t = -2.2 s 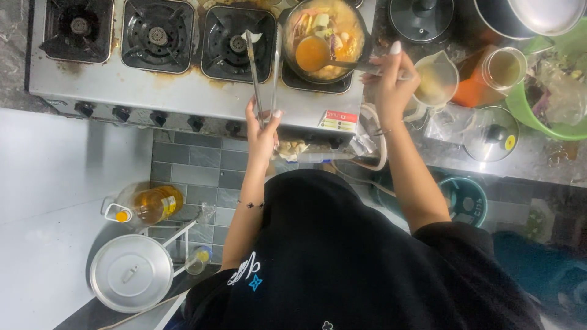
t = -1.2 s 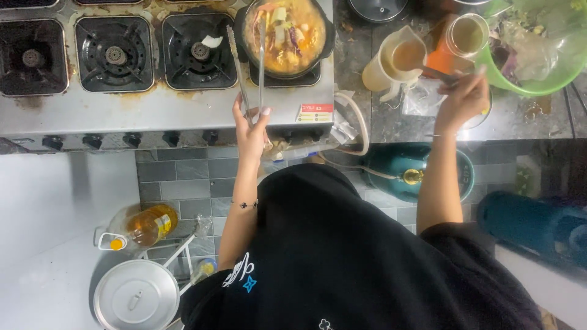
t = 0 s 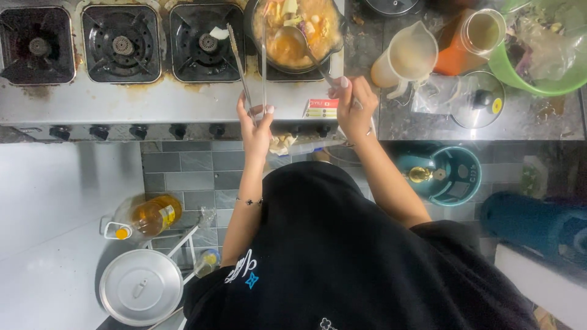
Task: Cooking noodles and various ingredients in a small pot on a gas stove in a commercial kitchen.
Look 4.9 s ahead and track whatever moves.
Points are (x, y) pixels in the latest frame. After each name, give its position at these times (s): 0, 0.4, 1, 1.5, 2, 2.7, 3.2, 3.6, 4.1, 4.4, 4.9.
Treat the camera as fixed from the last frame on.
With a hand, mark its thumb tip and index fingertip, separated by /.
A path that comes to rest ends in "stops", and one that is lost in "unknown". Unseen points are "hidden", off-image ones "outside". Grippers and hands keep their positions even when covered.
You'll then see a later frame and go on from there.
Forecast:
metal ladle: (312, 60) (319, 60) (404, 49) (432, 73) (422, 57) (356, 39) (339, 43) (325, 38) (337, 50) (320, 56) (320, 59)
metal tongs: (253, 73) (254, 73) (257, 70) (259, 68) (262, 72) (252, 73) (256, 73) (267, 70) (262, 71) (255, 68) (255, 68)
right hand: (345, 78)/(338, 83) (376, 55)/(356, 66) (484, 53)/(461, 65) (470, 81)/(454, 83) (486, 78)/(462, 75) (371, 54)/(366, 52) (333, 87)/(342, 83) (320, 78)/(329, 73) (332, 91)/(340, 89) (360, 75)/(353, 78) (356, 74)/(348, 77)

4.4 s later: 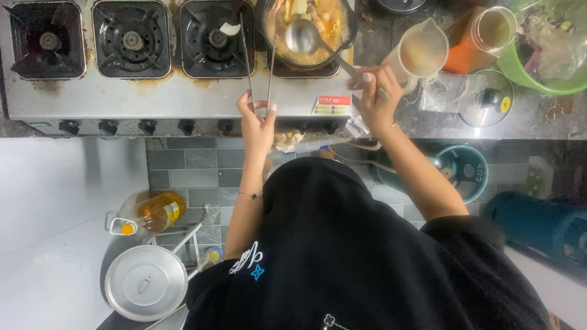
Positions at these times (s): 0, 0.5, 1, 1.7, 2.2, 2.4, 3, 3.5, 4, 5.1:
metal ladle: (327, 51) (328, 54) (335, 52) (454, 56) (426, 66) (418, 76) stops
metal tongs: (260, 62) (261, 62) (262, 62) (273, 62) (277, 66) (292, 69) (307, 63) (353, 37) (344, 45) (322, 12)
left hand: (274, 104)/(249, 90) (273, 104)/(249, 89) (275, 104)/(251, 89) (283, 104)/(260, 89) (285, 109)/(262, 93) (297, 112)/(284, 101) (315, 113)/(312, 92) (263, 114)/(258, 99) stops
right hand: (367, 71)/(360, 74) (363, 70)/(355, 73) (404, 38)/(389, 55) (528, 63)/(499, 70) (438, 72)/(447, 66) (414, 104)/(446, 84) (329, 109)/(328, 101) (362, 49)/(379, 46) (346, 47)/(359, 49) (319, 16)/(336, 9)

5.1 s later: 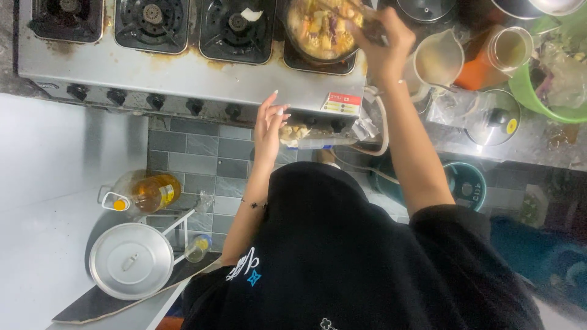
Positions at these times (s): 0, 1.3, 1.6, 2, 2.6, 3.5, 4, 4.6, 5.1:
metal tongs: (356, 18) (369, 60) (362, 69) (344, 75) (366, 62) (373, 16) (364, 41) (347, 12) outside
left hand: (280, 111)/(275, 94) (283, 109)/(281, 93) (282, 108)/(281, 93) (281, 111)/(280, 95) (274, 111)/(274, 96) (273, 112)/(273, 97) (270, 111)/(270, 97) (265, 111)/(265, 97) (264, 110)/(265, 97)
right hand: (352, 22)/(370, 17) (367, 67)/(382, 65) (361, 78)/(376, 78) (342, 78)/(352, 77) (369, 68)/(384, 69) (378, 21)/(394, 20) (361, 43)/(377, 41) (346, 19)/(360, 8) outside

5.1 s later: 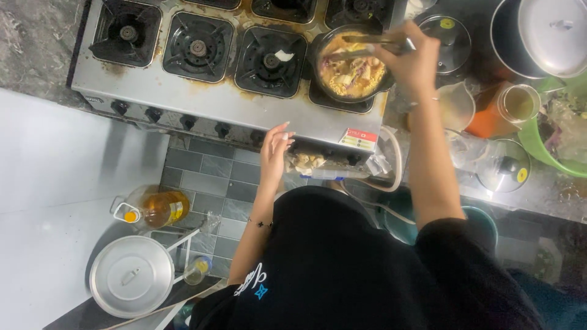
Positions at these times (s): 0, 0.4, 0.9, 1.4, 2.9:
metal tongs: (371, 48) (379, 57) (391, 73) (363, 66) (393, 63)
left hand: (285, 136)/(286, 124) (285, 135)/(287, 124) (291, 132)/(293, 121) stops
right hand: (375, 48)/(389, 37) (386, 50)/(397, 53) (397, 68)/(415, 71) (353, 73)/(368, 59) (399, 63)/(416, 63)

